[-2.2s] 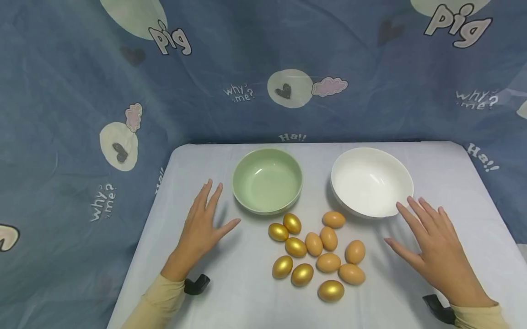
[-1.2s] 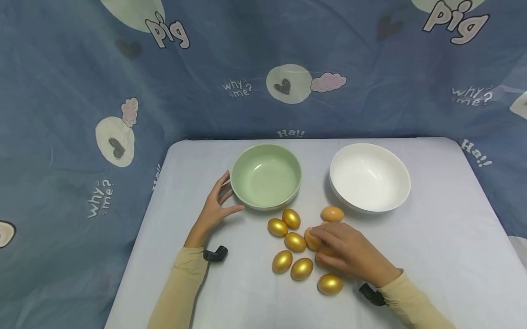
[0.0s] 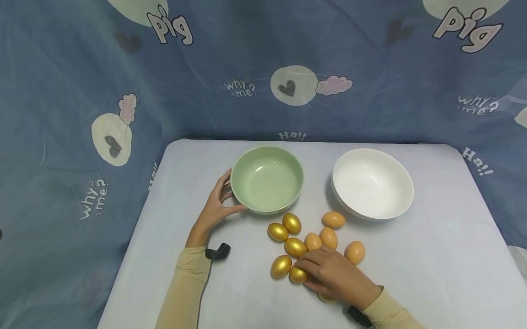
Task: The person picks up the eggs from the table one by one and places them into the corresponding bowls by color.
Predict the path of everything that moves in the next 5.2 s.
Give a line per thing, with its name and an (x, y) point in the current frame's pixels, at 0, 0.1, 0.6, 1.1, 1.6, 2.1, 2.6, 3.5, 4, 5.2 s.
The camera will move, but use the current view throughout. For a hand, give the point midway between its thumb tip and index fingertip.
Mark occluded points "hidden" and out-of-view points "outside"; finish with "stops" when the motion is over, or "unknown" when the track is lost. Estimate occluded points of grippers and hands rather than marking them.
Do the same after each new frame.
golden egg: (299, 274) (299, 274) (299, 275) (301, 272) (300, 263) (295, 247) (286, 220) (262, 180) (258, 169) (258, 167)
right hand: (291, 275) (291, 275) (292, 275) (293, 272) (293, 263) (289, 249) (279, 223) (256, 182) (251, 170) (250, 168)

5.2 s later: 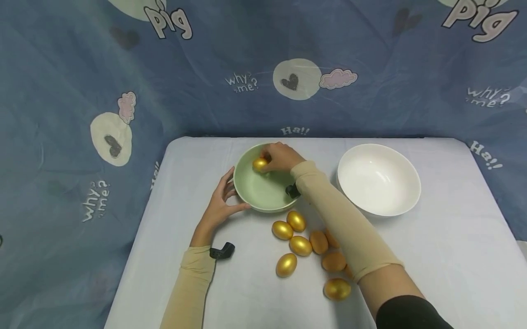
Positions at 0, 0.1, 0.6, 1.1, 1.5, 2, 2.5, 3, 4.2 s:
right hand: (252, 165) (252, 166) (252, 165) (251, 166) (251, 166) (256, 179) (263, 225) (275, 253) (276, 277)

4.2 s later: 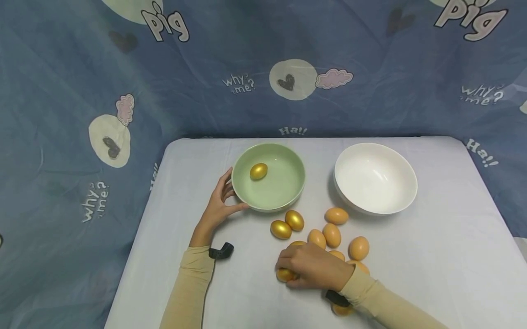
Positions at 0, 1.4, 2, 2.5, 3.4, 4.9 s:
golden egg: (287, 272) (291, 261) (291, 250) (293, 236) (287, 205) (271, 171)
right hand: (275, 276) (276, 263) (277, 253) (280, 239) (272, 209) (259, 173)

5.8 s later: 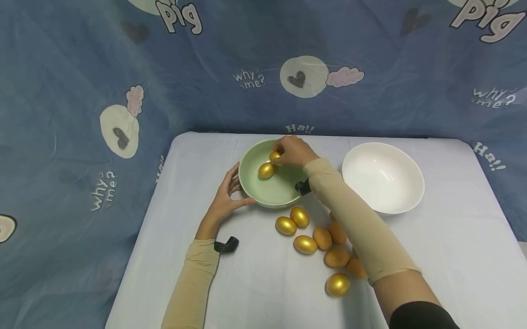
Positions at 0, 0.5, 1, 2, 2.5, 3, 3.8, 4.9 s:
right hand: (265, 159) (265, 161) (265, 162) (288, 206) (307, 272) (316, 284) (323, 289) (322, 289)

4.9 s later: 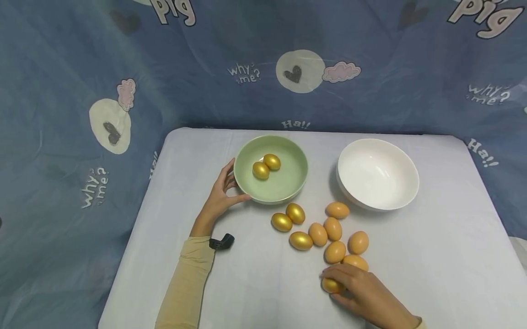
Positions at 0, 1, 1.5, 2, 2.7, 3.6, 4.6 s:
golden egg: (333, 284) (326, 269) (323, 242) (320, 217) (308, 189) (285, 157) (275, 152)
right hand: (318, 286) (310, 270) (310, 245) (307, 219) (293, 191) (270, 158) (262, 153)

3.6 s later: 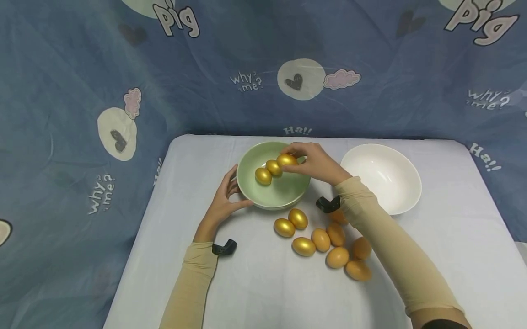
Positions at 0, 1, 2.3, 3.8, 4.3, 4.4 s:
golden egg: (287, 162) (277, 157) (277, 166) stops
right hand: (273, 163) (264, 158) (268, 165) (289, 243) (287, 253) (288, 253)

